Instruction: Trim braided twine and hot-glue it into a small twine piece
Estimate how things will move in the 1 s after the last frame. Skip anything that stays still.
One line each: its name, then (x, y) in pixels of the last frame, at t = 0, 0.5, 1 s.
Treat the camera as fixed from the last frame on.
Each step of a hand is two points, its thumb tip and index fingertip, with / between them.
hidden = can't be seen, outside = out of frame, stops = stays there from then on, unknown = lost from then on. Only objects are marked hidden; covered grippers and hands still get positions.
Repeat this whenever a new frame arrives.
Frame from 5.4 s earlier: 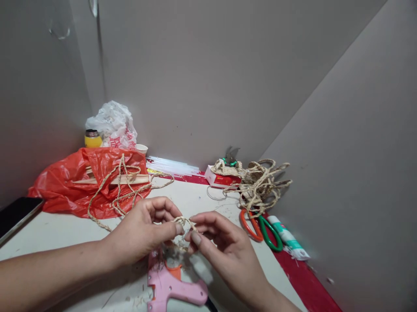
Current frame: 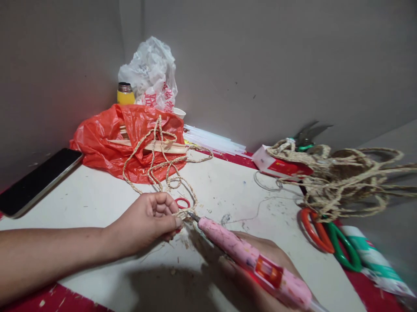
small braided twine loop: (184, 216) (183, 214) (178, 207)
left hand: (237, 221)/(225, 214) (236, 217)/(226, 213) (232, 203)/(223, 203)

